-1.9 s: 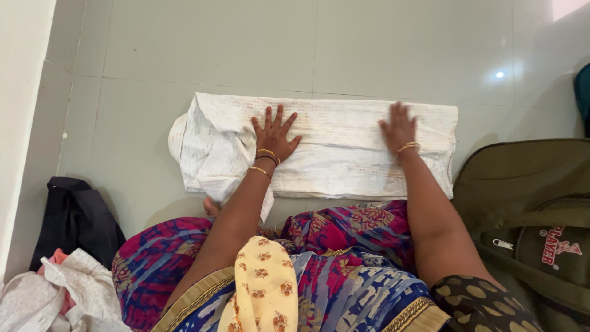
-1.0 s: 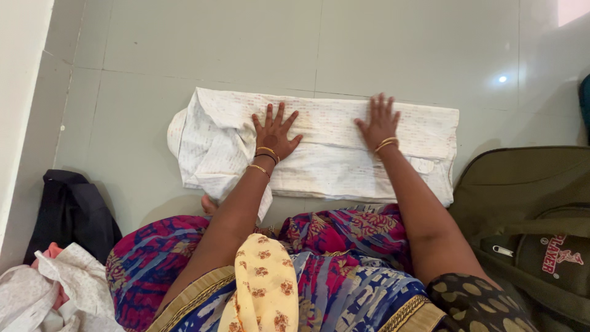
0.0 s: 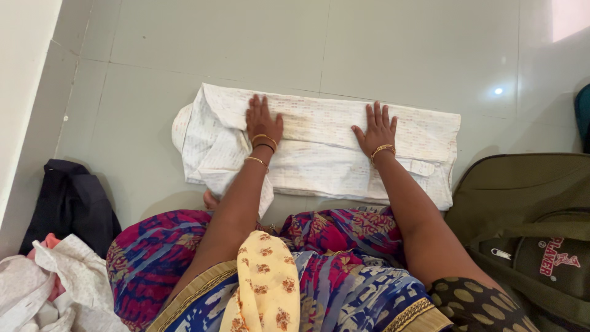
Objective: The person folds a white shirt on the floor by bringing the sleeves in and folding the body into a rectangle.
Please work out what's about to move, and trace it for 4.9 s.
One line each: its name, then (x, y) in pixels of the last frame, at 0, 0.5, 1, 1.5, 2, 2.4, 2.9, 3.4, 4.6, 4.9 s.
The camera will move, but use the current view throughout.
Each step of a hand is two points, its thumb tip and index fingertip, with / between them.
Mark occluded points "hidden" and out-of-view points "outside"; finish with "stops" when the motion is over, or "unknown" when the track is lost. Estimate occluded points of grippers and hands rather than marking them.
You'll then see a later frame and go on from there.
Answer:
white long-sleeved shirt: (317, 145) (316, 145) (313, 145) (313, 145) (313, 147) (309, 142) (306, 136) (306, 137) (303, 136) (300, 135)
left hand: (280, 114)/(263, 95) (253, 100)/(224, 86) (242, 89)/(206, 75) (253, 91)/(227, 70) (316, 125)/(311, 98) (307, 116)/(302, 90) (300, 109)/(295, 82) (300, 111)/(296, 84) (299, 111)/(295, 84) (282, 96)/(271, 73)

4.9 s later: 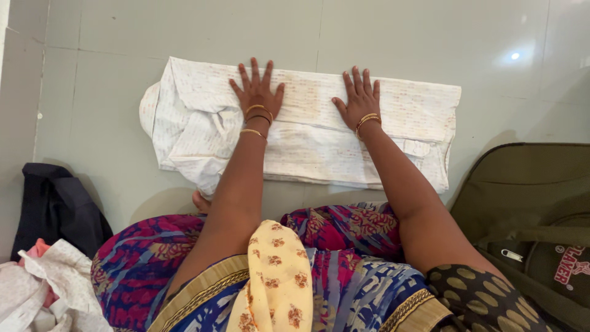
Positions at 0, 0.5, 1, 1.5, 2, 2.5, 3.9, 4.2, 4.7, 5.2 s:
white long-sleeved shirt: (303, 126) (303, 128) (301, 127) (300, 128) (299, 129) (303, 129) (320, 134) stops
left hand: (283, 85)/(270, 61) (228, 70)/(212, 47) (257, 61)/(236, 35) (319, 116)/(315, 90) (317, 117)/(313, 91) (317, 112)/(311, 91) (270, 148)/(270, 141) (321, 158)/(319, 149) (252, 116)/(256, 113) (256, 122)/(257, 116)
right hand: (333, 98)/(347, 72) (333, 99)/(346, 73) (333, 98)/(345, 73) (340, 97)/(354, 72) (420, 98)/(441, 79) (409, 119)/(421, 100) (323, 166)/(321, 150) (312, 164)/(324, 148) (412, 109)/(410, 107) (444, 108)/(443, 112)

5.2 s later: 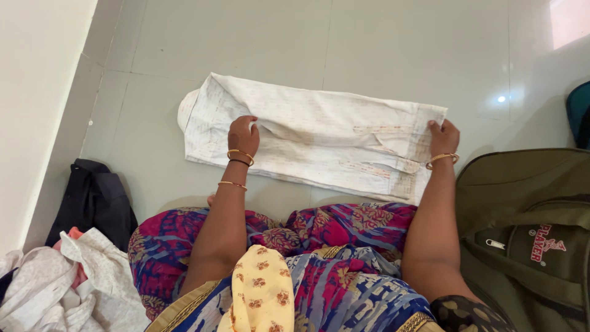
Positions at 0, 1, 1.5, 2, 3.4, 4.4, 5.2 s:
left hand: (254, 125)/(256, 120) (284, 153)/(283, 131) (285, 152)/(283, 129) (284, 152)/(284, 126) (240, 115)/(238, 119) (254, 109)/(248, 97) (259, 125)/(253, 102)
right hand: (432, 121)/(430, 125) (411, 137)/(415, 129) (422, 150)/(415, 146) (417, 140)/(420, 147) (350, 209)/(333, 210) (414, 133)/(428, 107) (424, 138)/(424, 132)

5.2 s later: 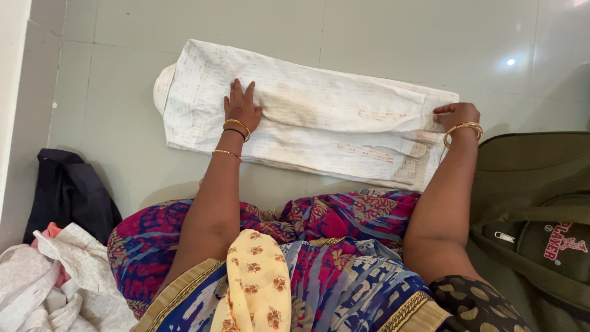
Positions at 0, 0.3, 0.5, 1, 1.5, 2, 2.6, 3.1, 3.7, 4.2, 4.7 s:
left hand: (258, 108)/(251, 82) (260, 108)/(253, 83) (259, 108)/(253, 84) (259, 110)/(252, 88) (267, 105)/(255, 81) (251, 90)/(222, 71) (230, 74)/(212, 59) (183, 61)/(185, 59) (179, 58)/(177, 58) (282, 64)/(276, 37) (267, 83)/(241, 59)
right hand: (435, 120)/(435, 114) (426, 125)/(429, 119) (426, 110)/(438, 100) (367, 102)/(386, 85) (367, 104)/(384, 85) (368, 105)/(386, 85) (369, 104)/(385, 85) (373, 102)/(388, 81) (376, 97)/(390, 77) stops

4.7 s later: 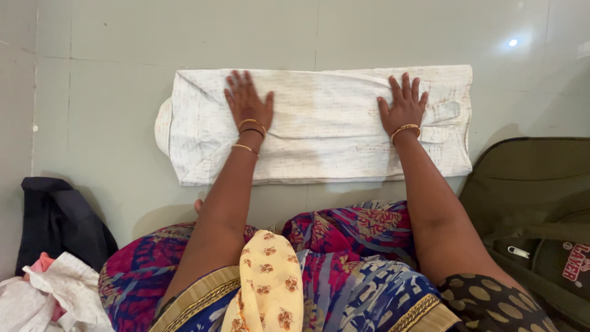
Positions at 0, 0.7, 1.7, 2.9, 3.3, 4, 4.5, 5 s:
white long-sleeved shirt: (317, 125) (317, 122) (314, 120) (306, 117) (305, 134) (313, 138) (311, 130) (307, 132)
left hand: (272, 92)/(244, 70) (253, 86)/(220, 67) (287, 116)/(278, 93) (265, 106)/(253, 83) (267, 123)/(257, 101) (303, 199)/(300, 169) (300, 181)/(298, 151) (303, 183)/(300, 151)
right hand: (380, 99)/(392, 77) (378, 98)/(391, 77) (373, 98)/(387, 79) (409, 96)/(428, 80) (406, 119)/(427, 101) (430, 142)/(441, 148) (428, 122)/(440, 133) (429, 123)/(438, 117)

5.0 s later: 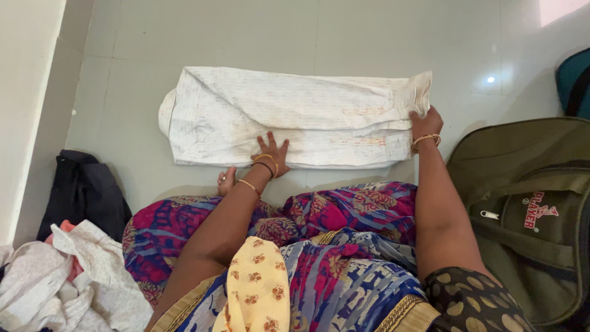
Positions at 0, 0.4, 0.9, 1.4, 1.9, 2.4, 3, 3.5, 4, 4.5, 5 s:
white long-sleeved shirt: (294, 121) (274, 121) (258, 118) (254, 115) (257, 118) (256, 116) (249, 119) (243, 121) stops
left hand: (289, 170)/(287, 140) (290, 169)/(286, 138) (291, 168)/(286, 137) (290, 167)/(285, 136) (285, 140)/(283, 138) (291, 137)/(282, 135) (271, 103)/(267, 114) (283, 94)/(270, 73) (312, 114)/(311, 90) (279, 115)/(276, 94) (299, 115)/(297, 93)
right hand: (411, 113)/(420, 108) (385, 103)/(390, 100) (320, 102)/(324, 92) (290, 116)/(295, 106) (334, 131)/(330, 124) (314, 144)/(310, 140) (306, 158)/(292, 129) (305, 159)/(288, 131) (305, 159)/(298, 135) (301, 135)/(296, 116) (310, 126)/(310, 124)

